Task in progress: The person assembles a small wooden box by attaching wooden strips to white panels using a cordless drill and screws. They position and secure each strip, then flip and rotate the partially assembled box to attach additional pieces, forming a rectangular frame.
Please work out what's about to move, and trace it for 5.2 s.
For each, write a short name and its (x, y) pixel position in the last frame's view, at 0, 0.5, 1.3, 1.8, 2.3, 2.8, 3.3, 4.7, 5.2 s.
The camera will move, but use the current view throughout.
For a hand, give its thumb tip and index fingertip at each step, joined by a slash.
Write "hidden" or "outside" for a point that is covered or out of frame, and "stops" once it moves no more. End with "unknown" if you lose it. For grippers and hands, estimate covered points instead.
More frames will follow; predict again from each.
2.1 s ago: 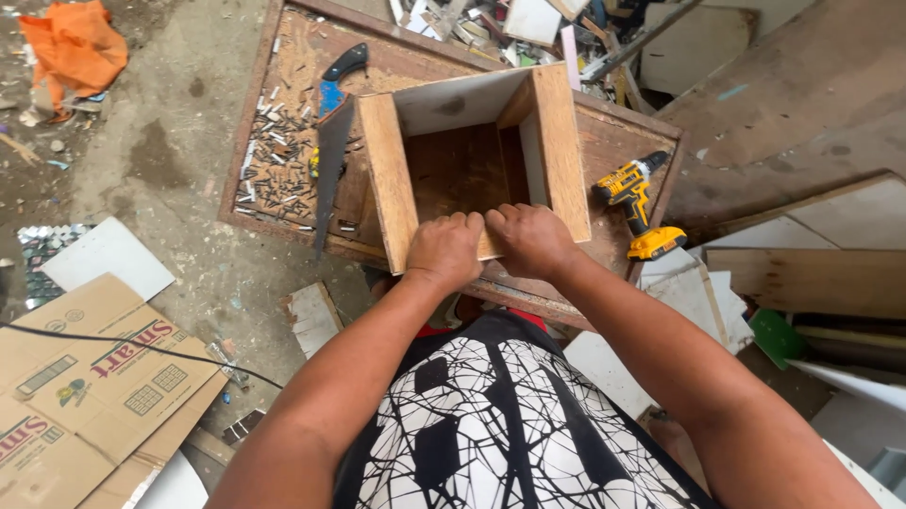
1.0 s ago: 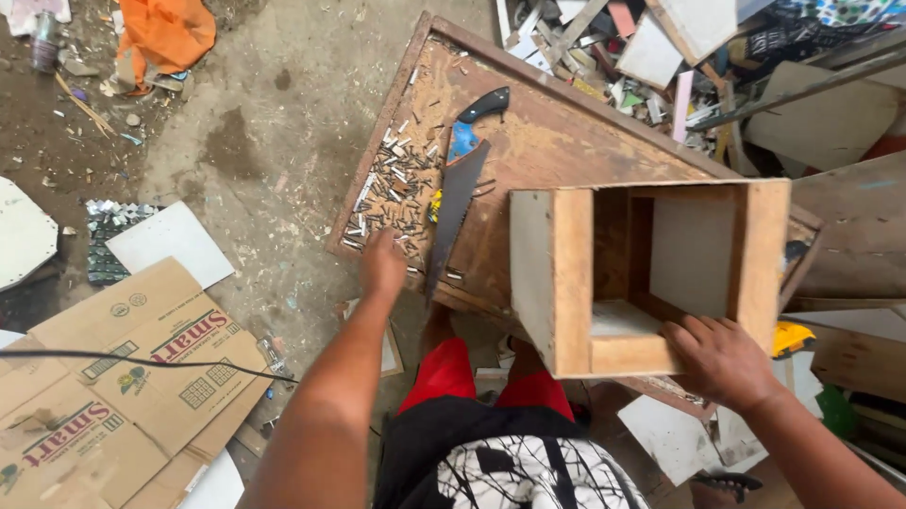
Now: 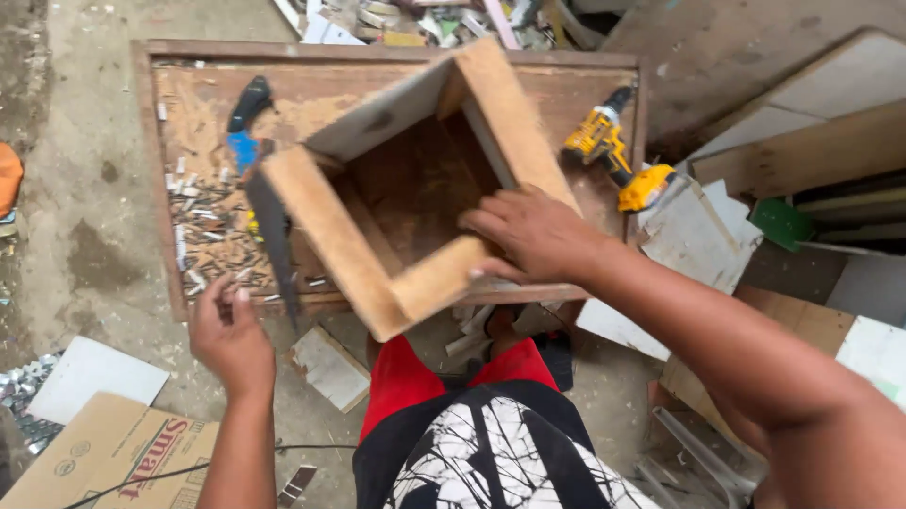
white-panelled wooden box: (418, 191) (434, 205) stops
light wooden strip: (456, 269) (610, 264) (517, 274) stops
yellow and black cordless drill: (613, 151) (613, 151) (627, 145) (624, 184) (629, 177) (615, 178) (621, 180) hidden hidden
left hand: (250, 297)/(234, 280) (365, 342)/(364, 329) (497, 317)/(496, 326) (473, 406)/(468, 406) (466, 427)/(460, 436) (464, 342)/(457, 347) (446, 326)/(443, 326) (532, 307)/(530, 311) (547, 314)/(545, 316)
right hand: (468, 270)/(469, 226) (604, 282)/(607, 281) (600, 166)/(618, 136) (602, 196)/(624, 156) (606, 190)/(627, 155) (605, 181)/(620, 155) (610, 183)/(621, 158) unknown

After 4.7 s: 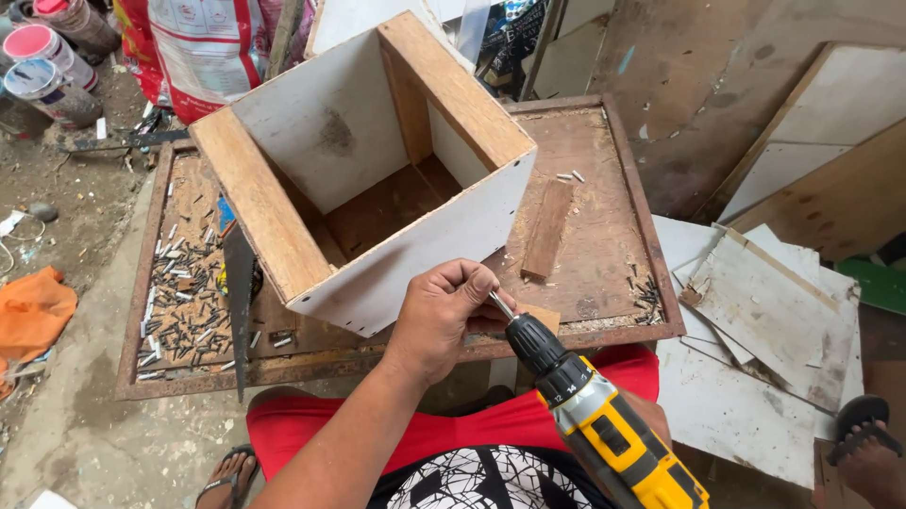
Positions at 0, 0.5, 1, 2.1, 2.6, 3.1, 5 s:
light wooden strip: (535, 317) (535, 317) (535, 317) (398, 185) (400, 181) (401, 186) (403, 204)
yellow and black cordless drill: hidden hidden hidden (701, 440) (704, 435) (691, 419) hidden
small black screw: hidden (503, 286) hidden (661, 282) (657, 274) (641, 264) hidden
left hand: (492, 269)/(496, 287) (509, 266)/(513, 280) (539, 294)/(547, 271) (442, 181)/(418, 155) (452, 163)/(413, 178) (448, 219)/(415, 188) (480, 222)/(424, 182)

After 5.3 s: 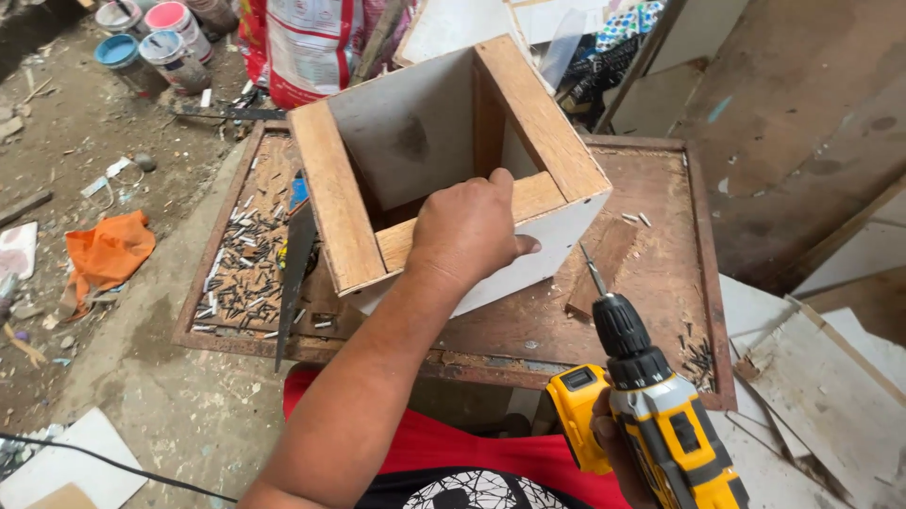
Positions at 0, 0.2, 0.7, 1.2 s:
yellow and black cordless drill: (651, 417) (635, 421) (630, 406) (621, 400)
small black screw: (583, 252) (563, 250) (554, 241) (540, 236)
right hand: (572, 475)/(560, 453) (605, 437)/(592, 413) (582, 414)/(584, 391) (605, 404)/(585, 398)

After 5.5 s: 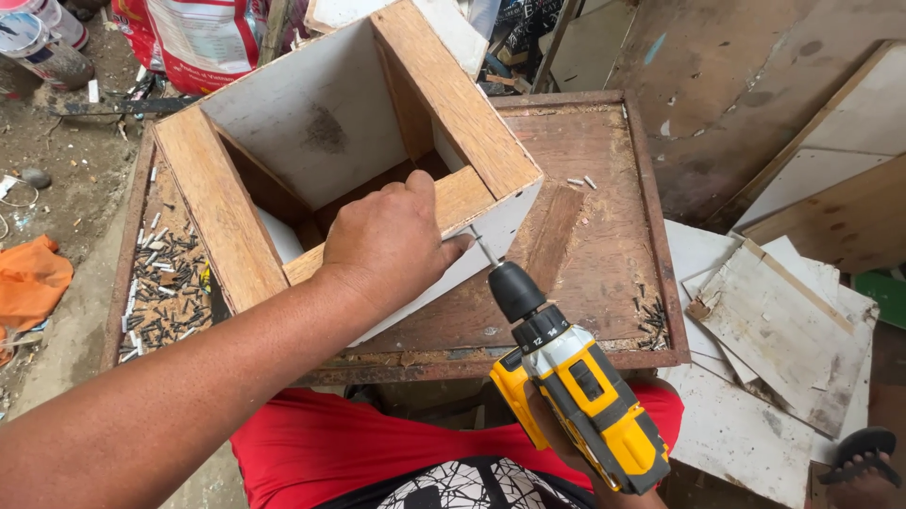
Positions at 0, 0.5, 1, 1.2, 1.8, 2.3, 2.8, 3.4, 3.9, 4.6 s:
yellow and black cordless drill: hidden hidden (577, 386) (578, 389) (570, 383) (571, 383) (562, 379) (559, 391) (554, 384) (557, 411)
left hand: (468, 241)/(416, 211) (469, 238)/(415, 208) (469, 241)/(416, 211) (468, 243)/(414, 213) (462, 242)/(410, 212) (466, 240)/(412, 212) (465, 243)/(428, 207) (448, 248)/(429, 217) (446, 247)/(429, 215) (473, 238)/(429, 197)

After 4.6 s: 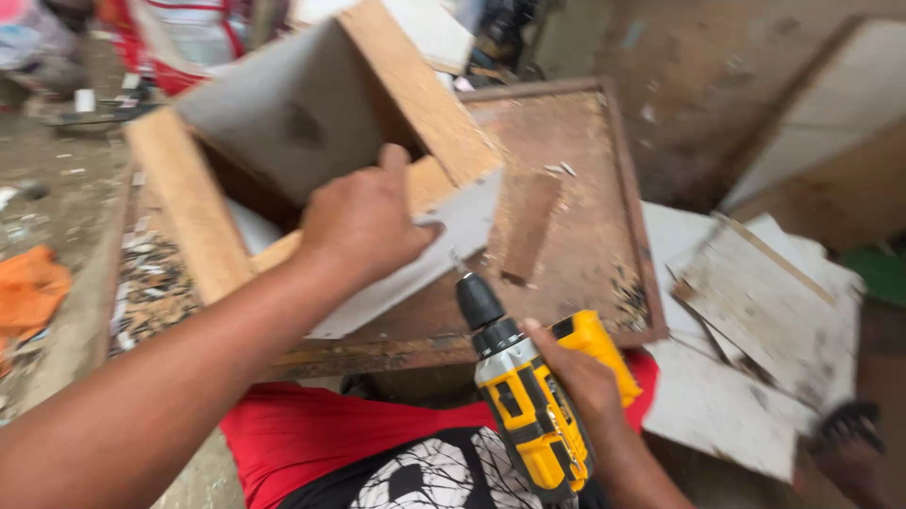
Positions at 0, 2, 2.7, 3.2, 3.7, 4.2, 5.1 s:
white-panelled wooden box: (319, 170) (337, 201) stops
light wooden strip: (357, 215) (356, 238) (356, 238) (356, 238) (367, 225) stops
yellow and black cordless drill: (531, 396) hidden (499, 482) (485, 498) (466, 457) (464, 447) (448, 448)
small black screw: hidden (407, 337) (377, 369) (372, 327) (354, 297) stops
left hand: (441, 231)/(396, 192) (400, 330)/(412, 338) (374, 361)/(389, 366) (236, 312)/(262, 281) (321, 325)/(305, 240) (341, 323)/(298, 263) (334, 306)/(298, 264)

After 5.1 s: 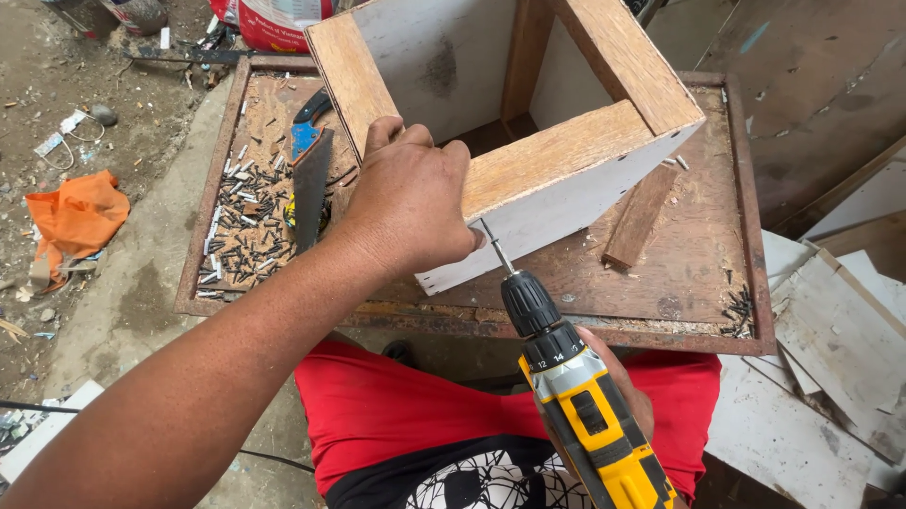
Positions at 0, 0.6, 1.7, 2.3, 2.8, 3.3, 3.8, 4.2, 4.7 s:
left hand: (479, 239)/(449, 189) (462, 229)/(447, 195) (467, 230)/(450, 193) (471, 233)/(450, 191) (481, 230)/(451, 190) (475, 229)/(452, 192) (470, 227)/(451, 194) stops
right hand: (595, 386)/(559, 332) (560, 399)/(578, 344) (573, 397)/(588, 340) (590, 380)/(580, 335) (601, 370)/(575, 334) (582, 404)/(591, 337) (584, 401)/(592, 337) (587, 392)/(591, 336) (585, 391)/(593, 336)

